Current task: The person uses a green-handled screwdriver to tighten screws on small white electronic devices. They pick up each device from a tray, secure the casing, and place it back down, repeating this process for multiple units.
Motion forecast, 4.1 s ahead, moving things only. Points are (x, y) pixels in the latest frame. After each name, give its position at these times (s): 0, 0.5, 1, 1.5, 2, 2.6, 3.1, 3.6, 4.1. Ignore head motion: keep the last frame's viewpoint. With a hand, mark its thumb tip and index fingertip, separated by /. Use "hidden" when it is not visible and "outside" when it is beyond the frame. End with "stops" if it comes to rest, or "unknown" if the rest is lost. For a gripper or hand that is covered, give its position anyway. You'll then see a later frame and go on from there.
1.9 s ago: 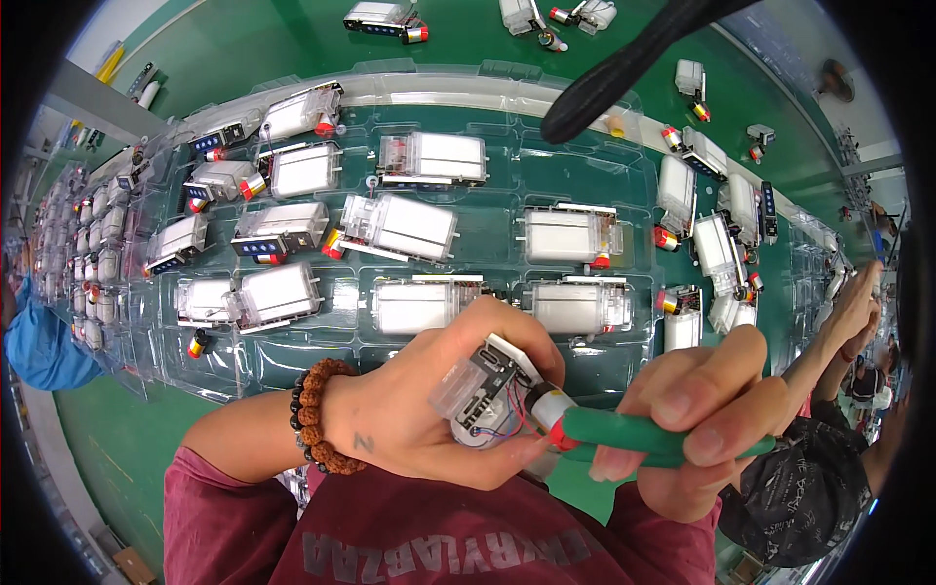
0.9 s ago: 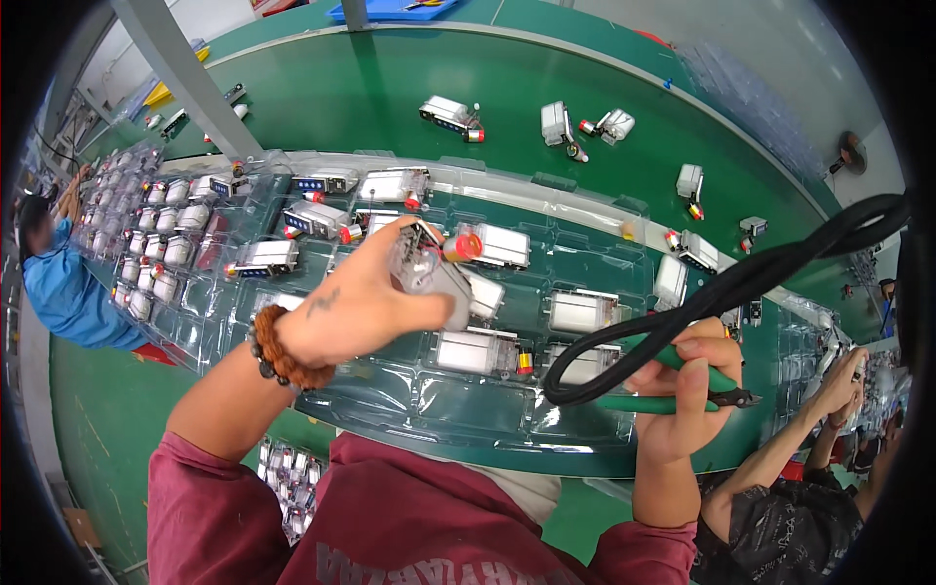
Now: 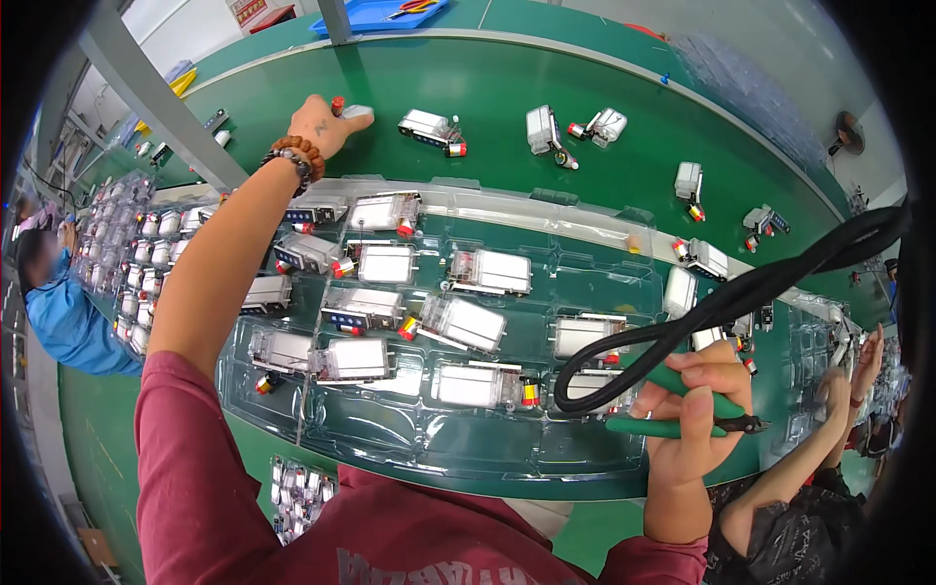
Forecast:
green-handled cutting pliers: (695, 409) (694, 415) (702, 404) (717, 388) (701, 394) (673, 401) (658, 391) (648, 394) (637, 396)
white electronic device with clear casing: (351, 116) (353, 127) (355, 146) stops
white electronic device with clear casing: (541, 129) (541, 129) (545, 122) (607, 163) (614, 144) (550, 407) (571, 403) (547, 367) (553, 375)
left hand: (370, 123)/(329, 123) (427, 106)/(396, 74) (523, 131)/(541, 112) (534, 182)/(567, 132) (581, 167)/(590, 138) (537, 466)/(564, 389) (532, 391)/(564, 389) (494, 328)/(553, 345) (515, 351)/(560, 382)
right hand: (700, 396)/(686, 376) (693, 407)/(687, 386) (683, 389)/(681, 376) (701, 374)/(697, 361) (680, 366)/(678, 362) (631, 399)/(643, 344) (623, 370)/(596, 332) (599, 386)/(600, 353) (581, 399)/(608, 348)

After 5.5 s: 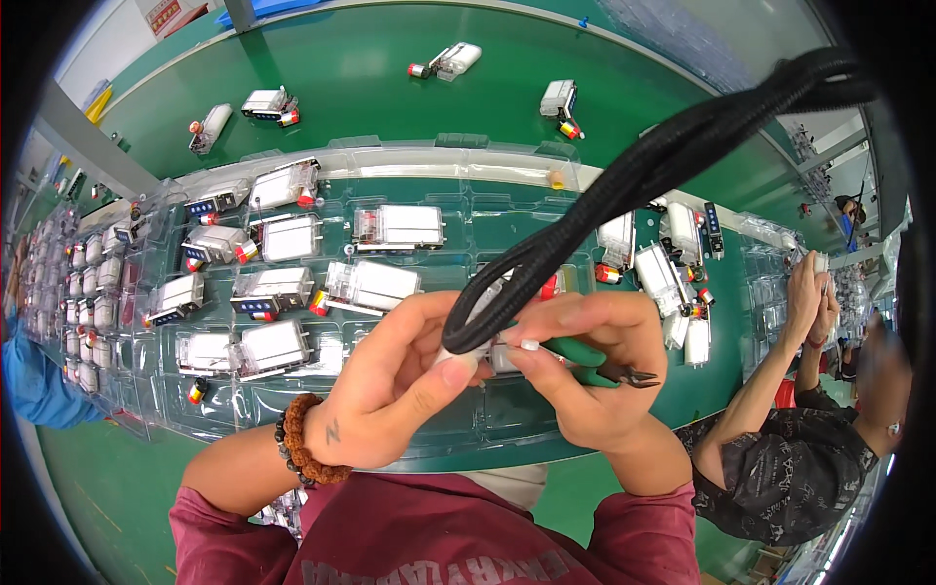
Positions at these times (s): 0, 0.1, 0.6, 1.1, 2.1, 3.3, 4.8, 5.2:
green-handled cutting pliers: (588, 366) (592, 366) (587, 397) (573, 409) (568, 405) (567, 434) (557, 433) (565, 428)
white electronic device with clear casing: (475, 333) (477, 334) (474, 350) (474, 354) (470, 357) (475, 377) (468, 373) (468, 374)
left hand: (459, 371)/(482, 300) (463, 372)/(483, 298) (476, 383)/(477, 303) (484, 386)/(484, 305) (492, 386)/(470, 308) (467, 409)/(478, 318) (460, 406)/(471, 318) (459, 403)/(465, 315)
right hand: (521, 357)/(534, 324) (525, 354)/(541, 329) (520, 362)/(512, 344) (524, 360)/(510, 343) (521, 367)/(514, 345) (519, 394)/(513, 378) (512, 422)/(500, 372) (505, 397)/(505, 371)

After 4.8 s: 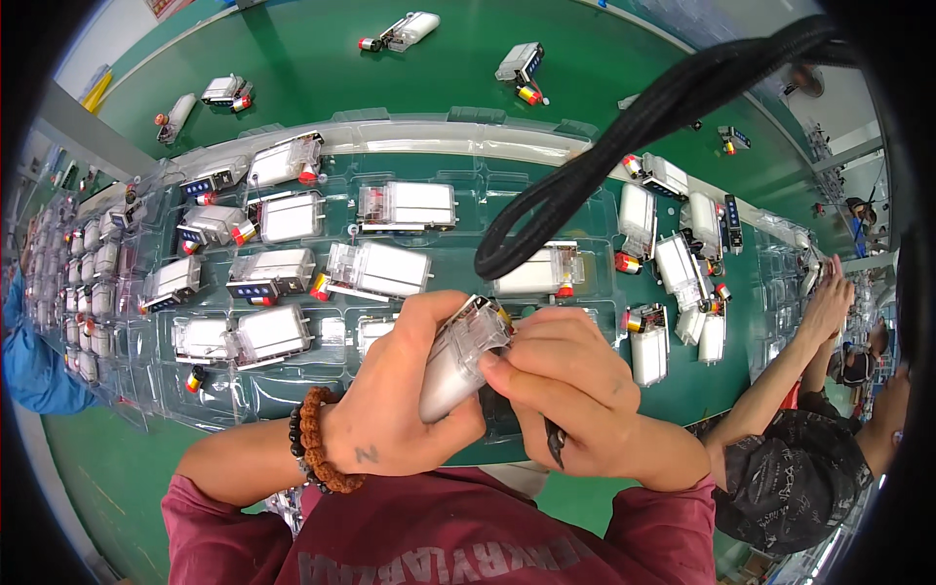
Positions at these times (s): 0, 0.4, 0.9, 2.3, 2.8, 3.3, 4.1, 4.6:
green-handled cutting pliers: (553, 431) (561, 427) (545, 438) (530, 438) (605, 393) (625, 413) (568, 411) (564, 426)
white electronic device with clear casing: (462, 360) (460, 362) (459, 362) (452, 360) (453, 358) (455, 369) (438, 377) (451, 369)
left hand: (454, 394)/(466, 301) (451, 392)/(458, 298) (461, 392)/(461, 300) (465, 391)/(461, 303) (481, 398)/(457, 292) (479, 421)/(478, 316) (451, 418)/(453, 337) (458, 405)/(453, 320)
right hand: (506, 416)/(492, 362) (500, 388)/(496, 363) (508, 412)/(499, 365) (506, 424)/(486, 368) (574, 384)/(559, 340) (740, 401)/(616, 391) (528, 445)/(533, 412) (505, 442)/(502, 414)

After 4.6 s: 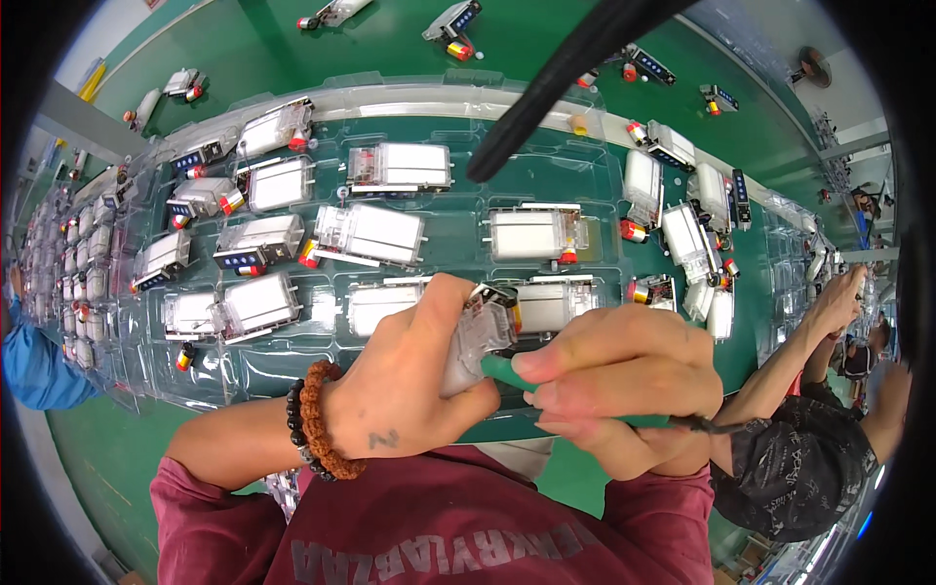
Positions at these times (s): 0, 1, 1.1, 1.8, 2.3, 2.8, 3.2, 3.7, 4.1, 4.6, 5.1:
green-handled cutting pliers: (607, 402) (618, 404) (623, 404) (575, 408) (566, 402) (696, 354) (676, 312) (661, 320) (651, 330) (674, 347) (659, 321)
white electronic device with clear casing: (475, 344) (470, 346) (470, 345) (470, 345) (469, 330) (382, 182) (300, 27) (338, 42) (318, 44) (276, 49) (276, 49)
white electronic device with clear casing: (452, 20) (452, 20) (452, 20) (452, 20) (452, 20) (452, 20) (452, 20) (452, 20) outside (148, 34) (523, 352)
left hand: (481, 381)/(479, 292) (482, 384)/(481, 294) (481, 384)/(481, 293) (481, 387)/(466, 282) (481, 373)/(460, 274) (417, 237)/(375, 132) (335, 41)/(298, 21) (345, 63)/(303, 31) (396, 46)/(426, 24) (451, 91)/(466, 32) (564, 263)/(570, 252)
right hand: (544, 419)/(546, 391) (553, 433)/(571, 404) (563, 436)/(590, 401) (528, 436)/(552, 422) (532, 443)/(530, 421) (689, 370)/(693, 349) (618, 299)/(640, 280) (597, 306)/(622, 293) (606, 305)/(618, 287) (651, 315)/(642, 284) (592, 295)/(624, 208)

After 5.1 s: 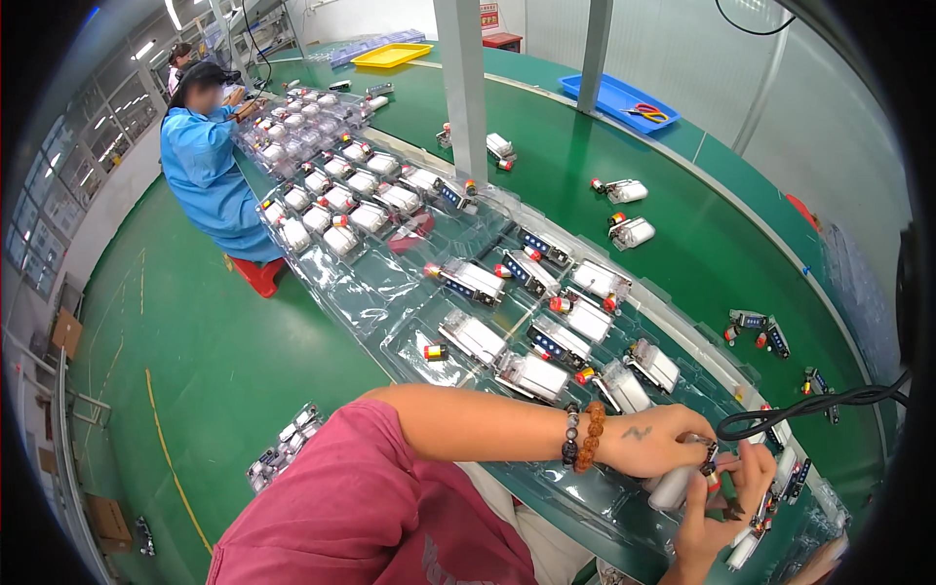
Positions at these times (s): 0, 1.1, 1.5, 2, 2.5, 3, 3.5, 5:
green-handled cutting pliers: (724, 506) (712, 494) (711, 500) (706, 491) (706, 514) (686, 528) (675, 520) (657, 526)
white electronic device with clear casing: (682, 480) (677, 440) (671, 449) (671, 446) (667, 453) (667, 463) stops
left hand: (703, 457)/(703, 456) (655, 477)/(682, 429) (665, 473)/(671, 461) (660, 458)/(678, 447) (639, 481)/(680, 430) (630, 492)/(682, 436) (630, 490)/(680, 432) (627, 501)/(673, 436)
right hand: (701, 481)/(740, 445) (672, 484)/(700, 454) (676, 482)/(700, 460) (678, 478)/(701, 459) (675, 482)/(691, 466) (659, 497)/(677, 478) (651, 501)/(672, 466) (646, 519)/(666, 476)

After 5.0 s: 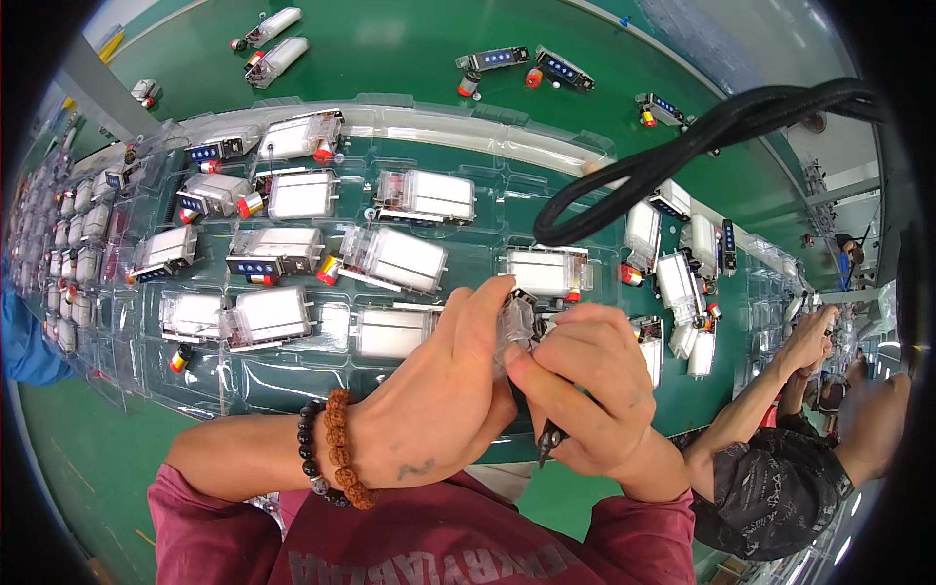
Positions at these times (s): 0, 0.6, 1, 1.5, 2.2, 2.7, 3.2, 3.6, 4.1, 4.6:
green-handled cutting pliers: (553, 427) (565, 419) (558, 418) (562, 422) (568, 412) (558, 423) (569, 417) (561, 410) (551, 419) (559, 408)
left hand: (498, 391)/(504, 280) (482, 385)/(501, 277) (486, 387)/(502, 276) (495, 383)/(509, 277) (484, 378)/(506, 276) (498, 383)/(509, 277) (485, 382)/(502, 275) stops
right hand: (533, 414)/(520, 355) (523, 388)/(525, 345) (531, 401)/(523, 345) (531, 395)/(526, 348) (522, 380)/(521, 341) (526, 369)/(525, 355) (527, 381)/(529, 339) (534, 382)/(528, 335) (534, 390)/(522, 347) (531, 384)/(516, 339)

